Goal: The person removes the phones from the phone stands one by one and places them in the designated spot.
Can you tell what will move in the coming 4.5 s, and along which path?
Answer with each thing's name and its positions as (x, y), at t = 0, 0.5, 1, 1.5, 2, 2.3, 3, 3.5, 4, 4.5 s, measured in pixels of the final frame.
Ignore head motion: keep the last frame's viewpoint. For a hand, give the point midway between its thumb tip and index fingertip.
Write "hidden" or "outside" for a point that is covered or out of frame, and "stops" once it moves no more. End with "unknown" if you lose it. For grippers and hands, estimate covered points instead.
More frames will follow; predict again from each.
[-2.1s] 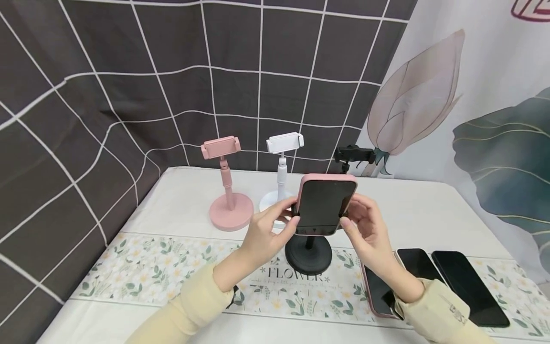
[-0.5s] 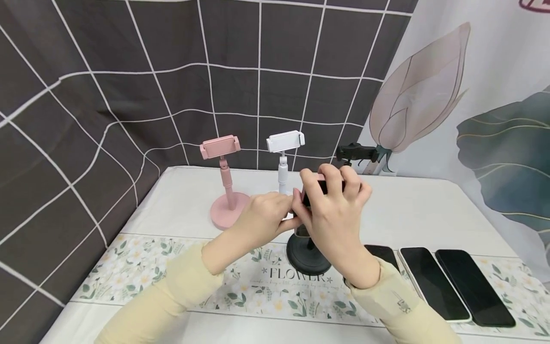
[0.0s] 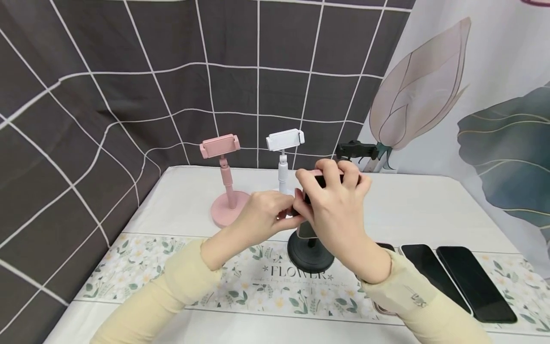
pink-cased smartphone: (323, 205) (323, 207) (321, 210) (321, 213) (319, 213) (318, 213) (318, 214) (319, 222) (330, 233) (362, 238)
right hand: (307, 182) (312, 184) (314, 191) (315, 197) (312, 197) (311, 197) (310, 197) (317, 202) (333, 222) (374, 247)

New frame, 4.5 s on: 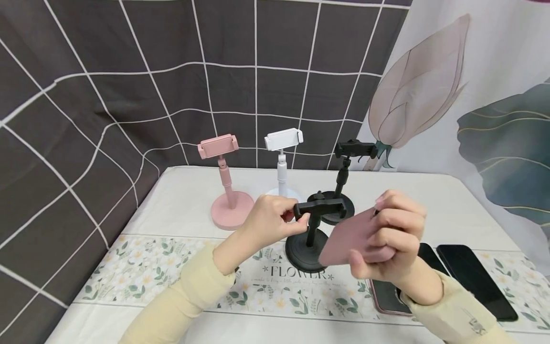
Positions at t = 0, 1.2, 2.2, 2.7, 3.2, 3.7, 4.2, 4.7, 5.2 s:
pink-cased smartphone: (361, 239) (491, 228) (525, 287) (525, 283) (520, 283) (513, 283) (513, 283) (512, 285) (522, 283)
left hand: (300, 220) (300, 221) (299, 223) (298, 223) (300, 221) (302, 222) (318, 213) (324, 221) (330, 219)
right hand: (372, 248) (480, 203) (495, 250) (493, 251) (489, 252) (485, 253) (482, 252) (479, 233) (433, 249)

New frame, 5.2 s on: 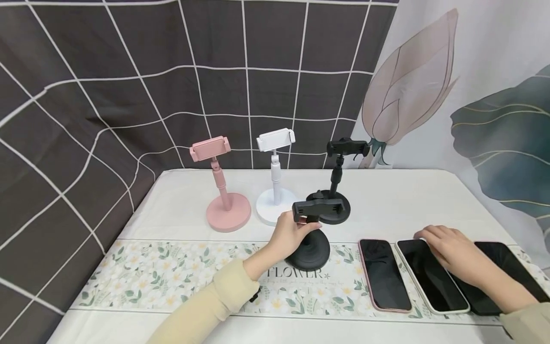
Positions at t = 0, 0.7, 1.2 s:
black phone stand: (310, 232) (373, 203) hidden
left hand: (324, 219) (385, 196) unknown
right hand: (428, 245) (389, 281) unknown

